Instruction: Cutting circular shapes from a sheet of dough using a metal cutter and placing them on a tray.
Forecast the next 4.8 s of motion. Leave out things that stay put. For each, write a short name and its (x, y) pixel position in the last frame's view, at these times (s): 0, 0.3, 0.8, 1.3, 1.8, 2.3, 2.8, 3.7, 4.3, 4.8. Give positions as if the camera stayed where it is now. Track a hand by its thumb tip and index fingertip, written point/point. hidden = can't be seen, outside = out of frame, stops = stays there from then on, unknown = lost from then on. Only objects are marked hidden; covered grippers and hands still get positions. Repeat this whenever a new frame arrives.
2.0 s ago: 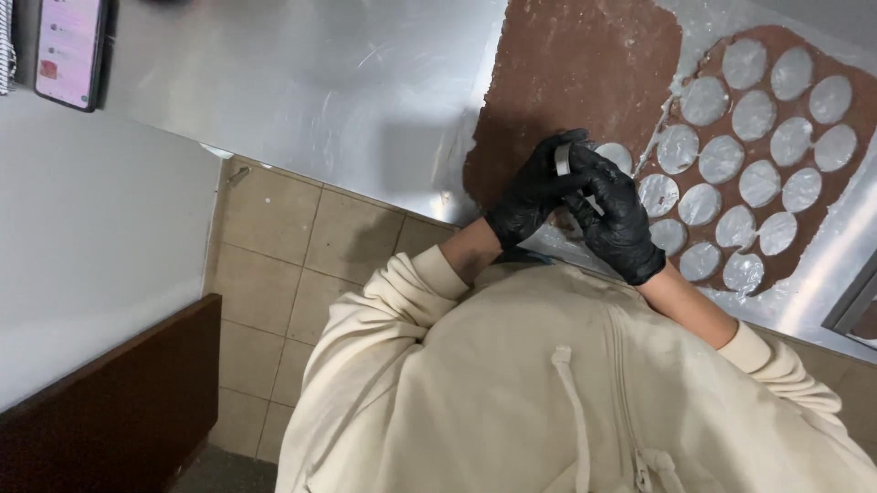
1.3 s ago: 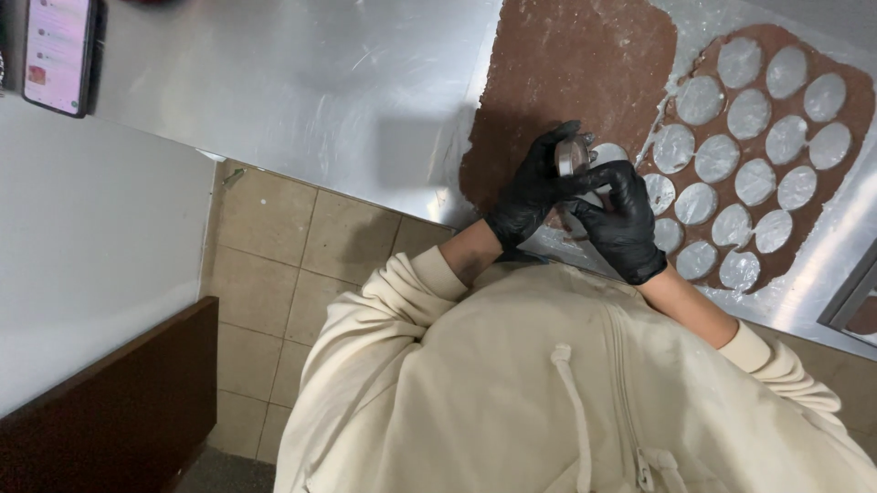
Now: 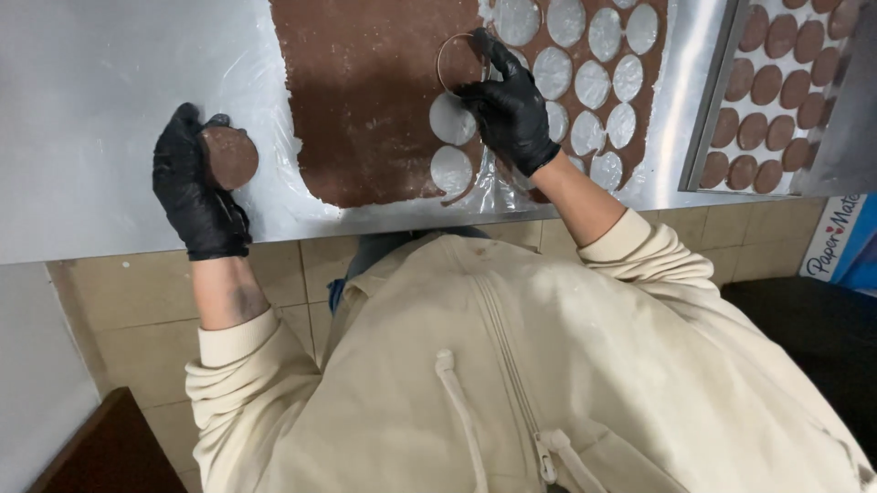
left hand: (172, 134)/(193, 113) (184, 140)/(167, 118) (149, 143)/(135, 123) (162, 148)/(137, 129) (161, 146)/(137, 123) (162, 162)/(143, 136) (167, 162)/(142, 135) (207, 151)/(198, 131) (226, 158)/(214, 136) (270, 146)/(265, 117)
right hand: (464, 98)/(463, 78) (467, 96)/(459, 82) (447, 103)/(479, 24) (447, 88)/(477, 17) (424, 82)/outside (411, 47)/outside (411, 58)/outside (453, 115)/(459, 29) (451, 103)/(437, 33) (444, 110)/(436, 46)

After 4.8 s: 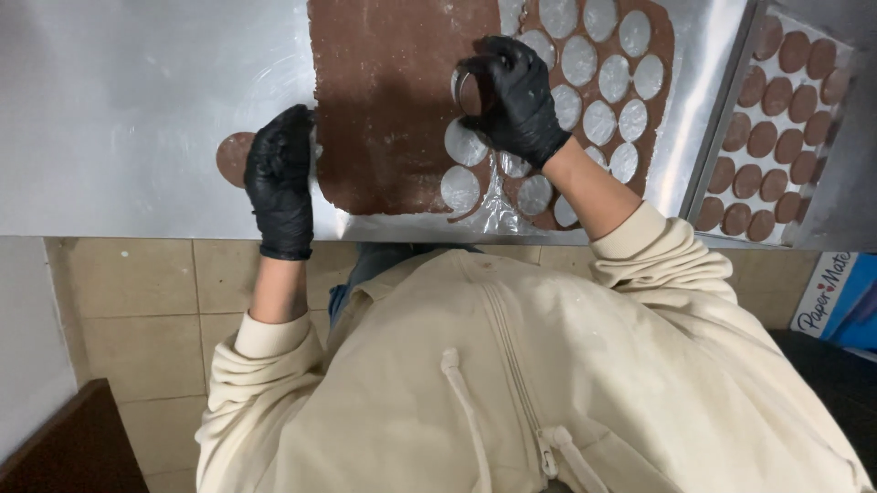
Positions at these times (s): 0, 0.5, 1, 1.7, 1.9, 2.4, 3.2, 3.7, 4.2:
round metal ring cutter: (476, 90) (465, 86) (450, 124) (436, 128) (433, 131) (431, 135) (482, 33) (483, 31) (480, 26)
brown dough disc: (474, 93) (466, 88) (450, 126) (427, 128) (421, 129) (406, 131) (364, 153) (359, 153) (359, 148)
left hand: (297, 141)/(296, 113) (329, 146)/(334, 122) (419, 93)/(457, 83) (420, 127)/(432, 89) (418, 127)/(429, 91) (407, 121)/(423, 91) (277, 141)/(363, 108) (275, 139)/(360, 108) (273, 140)/(353, 107)
right hand: (464, 124)/(465, 63) (464, 121)/(467, 44) (439, 157)/(452, 88) (437, 155)/(420, 131) (433, 156)/(414, 136) (427, 172)/(435, 125) (477, 72)/(501, 3) (485, 75)/(511, 8) (472, 23)/(478, 15)

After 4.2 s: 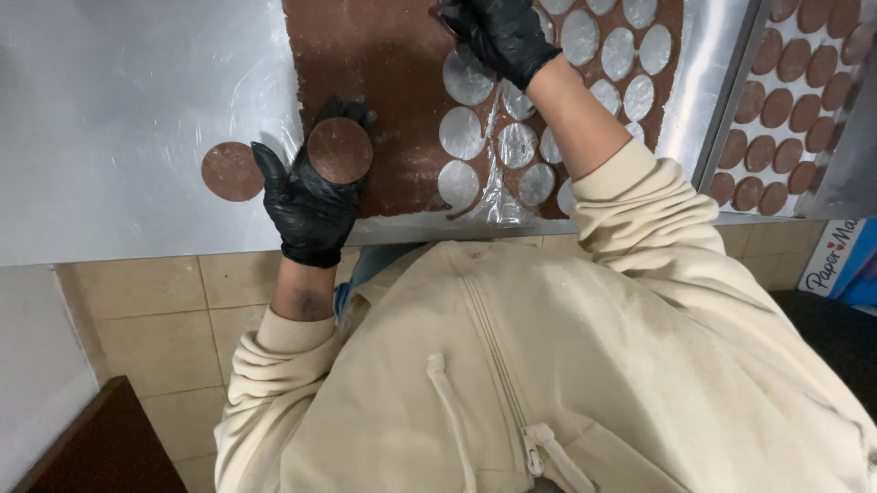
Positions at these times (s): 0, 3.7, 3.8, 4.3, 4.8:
round metal ring cutter: (459, 11) (468, 8) (467, 7) (479, 12) (480, 8)
brown dough disc: (340, 149) (262, 164) (253, 167) (263, 164) (277, 167)
left hand: (252, 149)/(332, 108) (163, 163)/(241, 106) (160, 163)/(235, 108) (195, 149)/(200, 118) (298, 188)/(278, 115)
right hand: (451, 9)/outside (448, 39)/outside (449, 38)/(474, 4) (457, 39)/(485, 4) (466, 39)/(494, 21)

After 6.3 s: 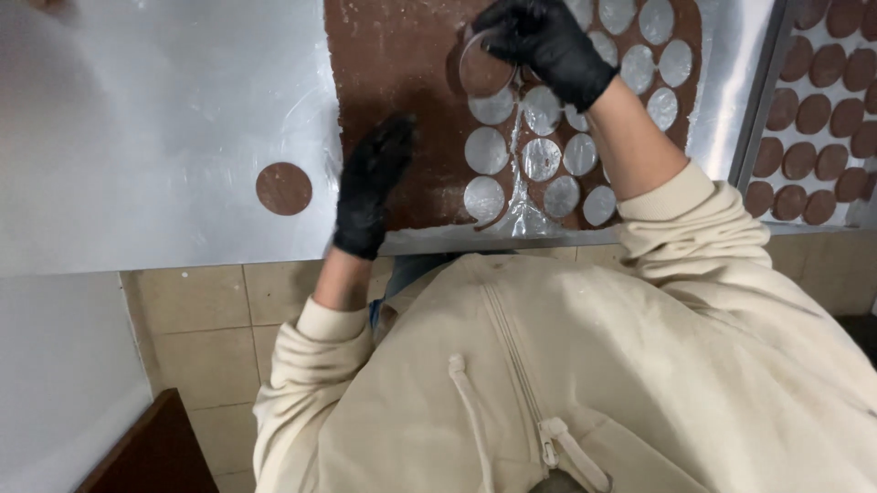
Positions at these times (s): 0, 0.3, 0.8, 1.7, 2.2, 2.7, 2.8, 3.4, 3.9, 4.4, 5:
round metal ring cutter: (488, 63) (463, 151) (428, 148) (425, 147) (419, 151) (418, 154) (417, 151) (425, 154) (459, 130) (472, 120) (460, 180)
brown dough disc: (486, 66) (463, 153) (432, 154) (427, 144) (423, 148) (423, 150) (422, 149) (406, 158) (352, 167) (335, 176) (292, 173)
left hand: (405, 152)/(403, 118) (485, 159)/(474, 101) (428, 151)/(425, 106) (435, 158)/(416, 112) (433, 161)/(414, 115) (435, 159)/(412, 115) (435, 158)/(410, 115) (444, 167)/(423, 120) (331, 161)/(332, 128) (330, 177)/(286, 135) (297, 179)/(260, 150)
right hand: (493, 35)/(484, 16) (467, 124)/(449, 114) (435, 178)/(425, 135) (437, 181)/(444, 155) (433, 184)/(427, 167) (430, 184)/(416, 146) (430, 182)/(418, 145) (424, 196)/(422, 148) (459, 173)/(474, 156) (471, 156)/(485, 144) (481, 191)/(463, 190)

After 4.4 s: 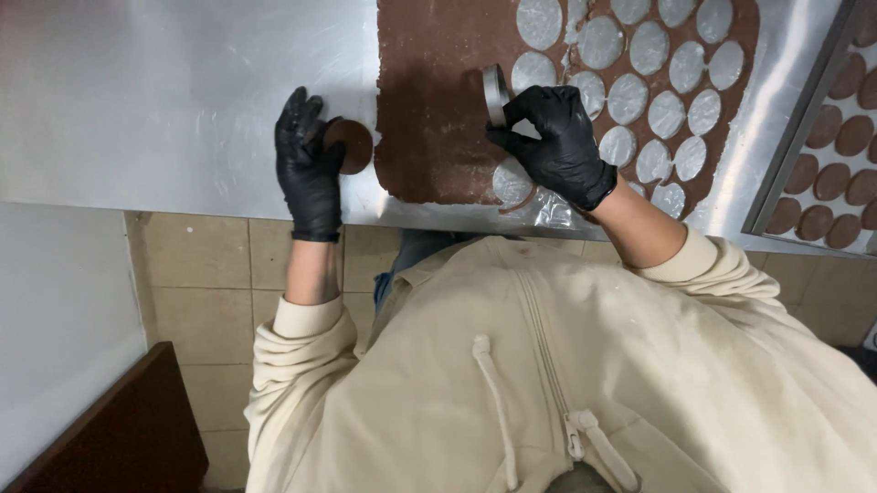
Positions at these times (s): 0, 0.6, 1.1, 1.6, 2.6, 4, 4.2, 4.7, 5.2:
round metal ring cutter: (496, 96) (476, 159) (465, 167) (465, 169) (468, 175) (470, 168) (471, 169) (481, 170) (460, 175)
brown dough disc: (345, 145) (301, 137) (311, 136) stops
left hand: (338, 145)/(296, 95) (306, 144)/(269, 109) (450, 200)/(441, 145) (451, 186)/(440, 141) (466, 189)/(451, 139) (462, 187)/(442, 137) (462, 191)/(441, 147) (470, 190)/(463, 153) (449, 175)/(461, 138)
right hand: (491, 135)/(507, 123) (496, 173)/(478, 170) (495, 185)/(499, 140) (478, 185)/(486, 143) (481, 183)/(474, 141) (473, 191)/(493, 138) (473, 187)/(493, 135) (471, 192)/(482, 142) (459, 203)/(468, 144)

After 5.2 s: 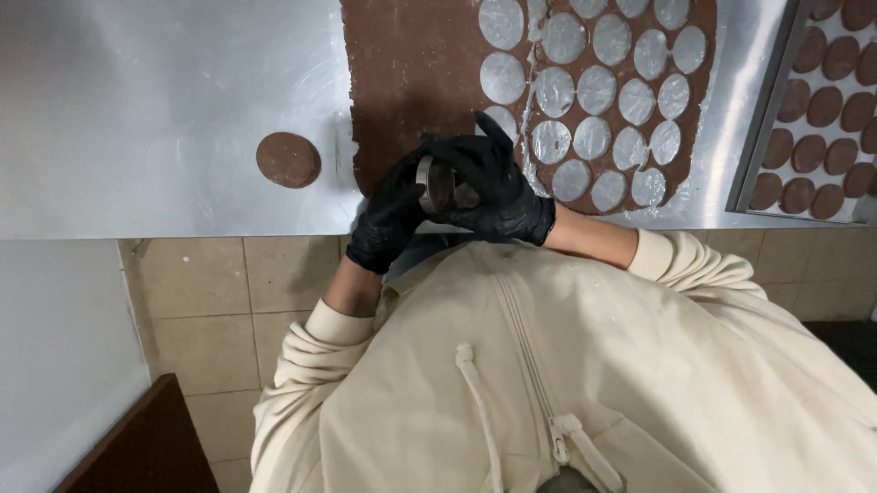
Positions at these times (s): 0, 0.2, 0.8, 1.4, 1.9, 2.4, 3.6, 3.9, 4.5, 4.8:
round metal ring cutter: (434, 183) (425, 179) (425, 183) (448, 138) (446, 125) (404, 172) stops
brown dough disc: (440, 185) (430, 179) (392, 175) (351, 171) (268, 158) (280, 150) stops
left hand: (424, 184)/(435, 148) (431, 188)/(427, 145) (445, 203)/(425, 150) (322, 166)/(337, 133) (266, 148)/(230, 121) (352, 178)/(335, 147) (398, 196)/(370, 150) (397, 191)/(372, 148) (385, 191)/(379, 152) (389, 192)/(379, 150)
right hand: (436, 212)/(438, 153) (437, 221)/(436, 160) (425, 216)/(433, 191) (452, 181)/(459, 163) (460, 149)/(453, 140) (422, 185)/(421, 178) (421, 186)/(421, 144) (411, 188)/(398, 140) (419, 195)/(397, 141) (414, 190)/(393, 141)

